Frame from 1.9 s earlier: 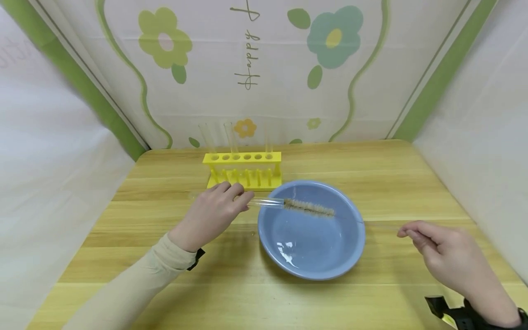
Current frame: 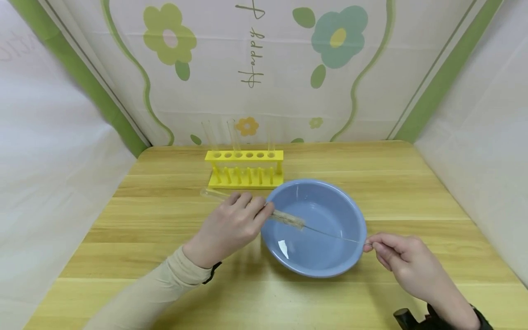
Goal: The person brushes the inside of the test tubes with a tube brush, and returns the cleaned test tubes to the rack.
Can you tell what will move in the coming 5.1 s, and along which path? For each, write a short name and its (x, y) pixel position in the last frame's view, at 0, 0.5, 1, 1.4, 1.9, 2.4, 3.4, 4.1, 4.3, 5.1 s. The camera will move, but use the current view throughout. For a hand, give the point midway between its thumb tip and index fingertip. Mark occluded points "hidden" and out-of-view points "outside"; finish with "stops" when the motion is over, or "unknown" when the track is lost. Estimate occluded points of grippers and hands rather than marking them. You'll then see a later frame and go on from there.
wire tube brush with tan bristles: (305, 225) (296, 225) (286, 223) (279, 223) (275, 221) (272, 208) (279, 212) (288, 215) (289, 215) (295, 215)
clear glass test tube: (252, 207) (266, 214) (271, 216) (272, 217) (272, 217) (271, 208) (269, 208) (266, 210) (266, 210) (262, 209)
left hand: (265, 205) (283, 213) (283, 214) (285, 217) (287, 216) (280, 204) (273, 205) (273, 212) stops
right hand: (372, 250) (360, 251) (348, 252) (339, 252) (334, 252) (329, 256) (339, 232) (350, 230) (354, 228) (373, 225)

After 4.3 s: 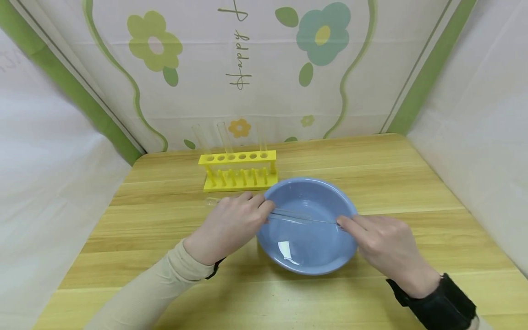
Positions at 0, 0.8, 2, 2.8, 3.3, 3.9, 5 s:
wire tube brush with tan bristles: (280, 214) (287, 214) (298, 216) stops
clear glass test tube: (258, 211) (254, 210) (247, 209) (245, 211) (245, 209) stops
left hand: (266, 216) (264, 215) (256, 215) (254, 217) (255, 212) (251, 204) (258, 204)
right hand: (345, 224) (363, 220) (377, 223) (382, 227) (379, 238) (374, 238) (365, 240)

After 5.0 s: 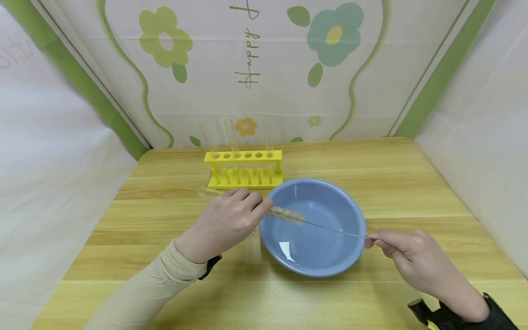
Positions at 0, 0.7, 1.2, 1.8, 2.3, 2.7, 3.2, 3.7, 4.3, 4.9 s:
wire tube brush with tan bristles: (304, 221) (275, 218) (270, 220) (274, 222) (287, 219) (297, 218) (302, 218) (303, 218) (305, 218) (306, 222)
clear glass test tube: (250, 205) (269, 216) (266, 216) (265, 218) (258, 215) (251, 211) (249, 210) stops
left hand: (264, 204) (279, 214) (276, 214) (274, 221) (267, 218) (262, 217) (260, 214) (260, 213) (260, 213) (260, 205)
right hand: (371, 245) (336, 253) (331, 247) (339, 239) (359, 231) (374, 230) (381, 231) (385, 232) (386, 237) (383, 249)

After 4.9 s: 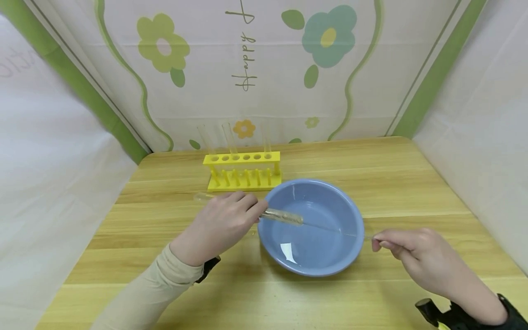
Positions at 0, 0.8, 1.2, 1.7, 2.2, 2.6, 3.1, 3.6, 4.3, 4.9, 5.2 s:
wire tube brush with tan bristles: (304, 222) (303, 225) (301, 224) (283, 226) (270, 221) (267, 221) (269, 219) (282, 216) (290, 216) (309, 217) (322, 218)
clear glass test tube: (248, 208) (245, 209) (245, 208) (263, 217) (264, 218) (261, 216) (259, 217) (250, 212) (240, 211) (238, 210) (239, 206)
left hand: (258, 206) (259, 206) (259, 205) (274, 215) (275, 214) (270, 214) (270, 222) (259, 217) (251, 215) (245, 214) (247, 211)
right hand: (380, 247) (375, 252) (374, 251) (346, 256) (330, 253) (325, 242) (333, 232) (353, 225) (364, 225) (384, 227) (402, 228)

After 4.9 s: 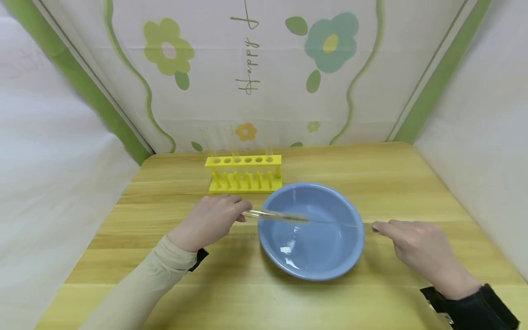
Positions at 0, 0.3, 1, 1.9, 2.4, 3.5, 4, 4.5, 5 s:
wire tube brush with tan bristles: (309, 220) (323, 221) (344, 221) (342, 223) (341, 223) (337, 224) (336, 224) (335, 225) (326, 224)
clear glass test tube: (239, 212) (240, 208) (234, 191) (249, 133) (252, 135) (257, 152) stops
left hand: (247, 216) (249, 213) (245, 198) (253, 126) (257, 128) (260, 147) (254, 147) (266, 145) (270, 140)
right hand: (384, 231) (402, 232) (427, 232) (422, 233) (420, 232) (411, 234) (412, 233) (410, 233) (396, 232)

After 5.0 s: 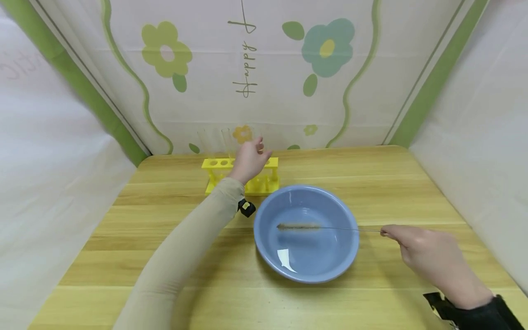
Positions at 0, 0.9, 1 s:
wire tube brush with tan bristles: (321, 227) (312, 220) (314, 220)
clear glass test tube: (266, 158) (266, 148) (264, 141)
right hand: (390, 235) (379, 231) (378, 230)

